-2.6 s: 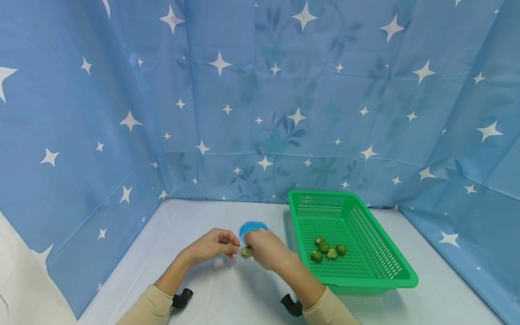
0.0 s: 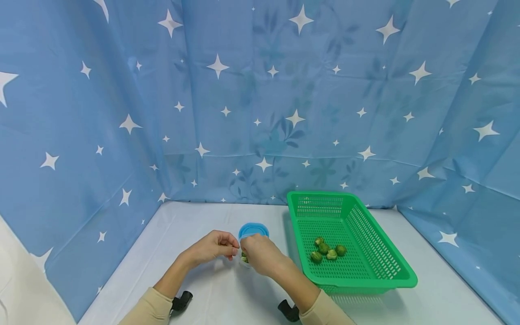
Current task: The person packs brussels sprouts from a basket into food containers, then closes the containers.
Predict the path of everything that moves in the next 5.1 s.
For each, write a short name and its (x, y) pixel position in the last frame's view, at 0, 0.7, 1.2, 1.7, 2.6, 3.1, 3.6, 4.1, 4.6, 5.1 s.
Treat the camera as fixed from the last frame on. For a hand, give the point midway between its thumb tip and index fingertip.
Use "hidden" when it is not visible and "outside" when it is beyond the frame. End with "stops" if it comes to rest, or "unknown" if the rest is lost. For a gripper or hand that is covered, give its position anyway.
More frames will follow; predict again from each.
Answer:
right hand: (249, 255) (247, 251) (250, 249) (256, 240) (273, 222) (282, 213) (303, 192) (306, 196) (309, 202) (310, 209)

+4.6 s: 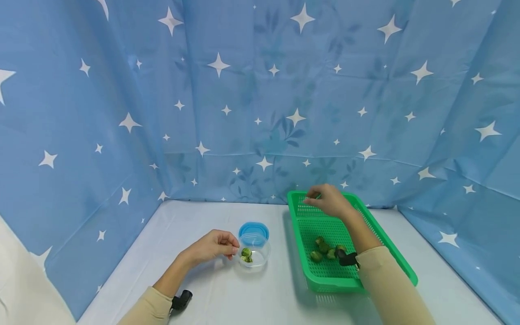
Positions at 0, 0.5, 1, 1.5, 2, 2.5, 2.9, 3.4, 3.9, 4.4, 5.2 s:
small brussels sprout: (319, 241) (319, 241) (319, 241) (319, 241) (319, 241) (319, 241) (319, 241) (319, 240) (318, 239) (316, 234) (309, 222)
right hand: (309, 201) (310, 209) (311, 213) (312, 218) (314, 227) (317, 235) (320, 241) (321, 241) (321, 241) (318, 237) (311, 224)

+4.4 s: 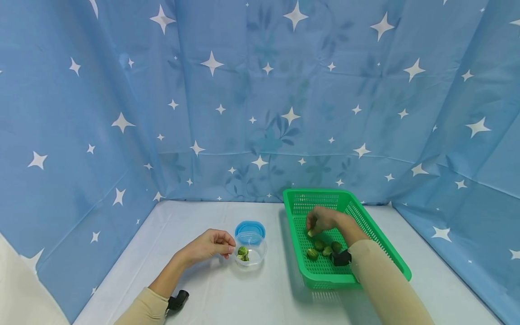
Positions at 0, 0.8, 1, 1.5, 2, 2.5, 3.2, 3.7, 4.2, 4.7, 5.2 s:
small brussels sprout: (312, 232) (305, 220) (303, 216) (300, 209) (289, 194) (280, 188) (266, 184) (259, 188) (252, 196) (247, 207) (246, 214)
right hand: (314, 235) (307, 221) (305, 217) (302, 212) (293, 196) (285, 190) (272, 188) (264, 191) (256, 202) (252, 213) (251, 218)

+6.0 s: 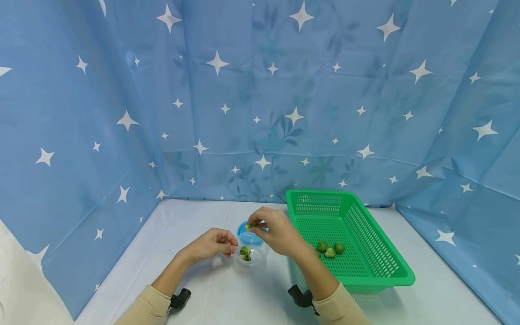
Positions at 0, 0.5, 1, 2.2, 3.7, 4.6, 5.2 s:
small brussels sprout: (249, 226) (251, 235) (255, 242) (253, 252) (253, 256) stops
right hand: (252, 231) (253, 239) (256, 246) (258, 256) (261, 257) (258, 258) (254, 248)

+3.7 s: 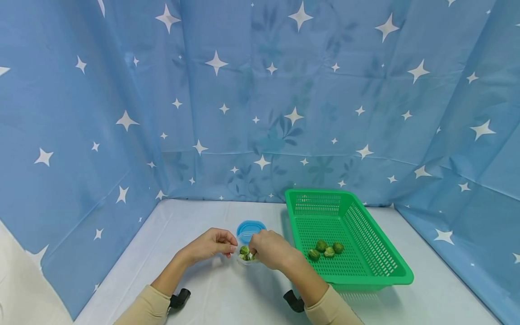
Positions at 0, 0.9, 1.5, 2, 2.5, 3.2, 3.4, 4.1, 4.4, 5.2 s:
right hand: (260, 257) (257, 257) (253, 248) (252, 234) (257, 227) (265, 218) (268, 215) (286, 206) (295, 201) (294, 198)

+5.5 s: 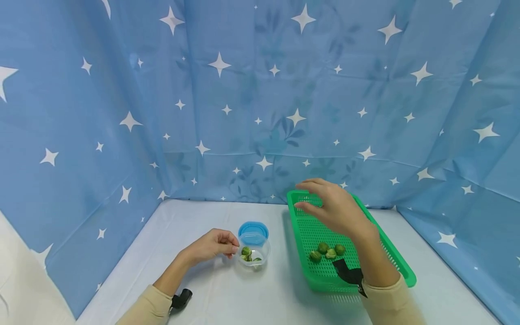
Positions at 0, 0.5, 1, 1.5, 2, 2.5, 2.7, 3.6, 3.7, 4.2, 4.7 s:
right hand: (300, 198) (309, 202) (319, 209) (318, 222) (316, 230) (314, 236) (312, 238) (317, 252) stops

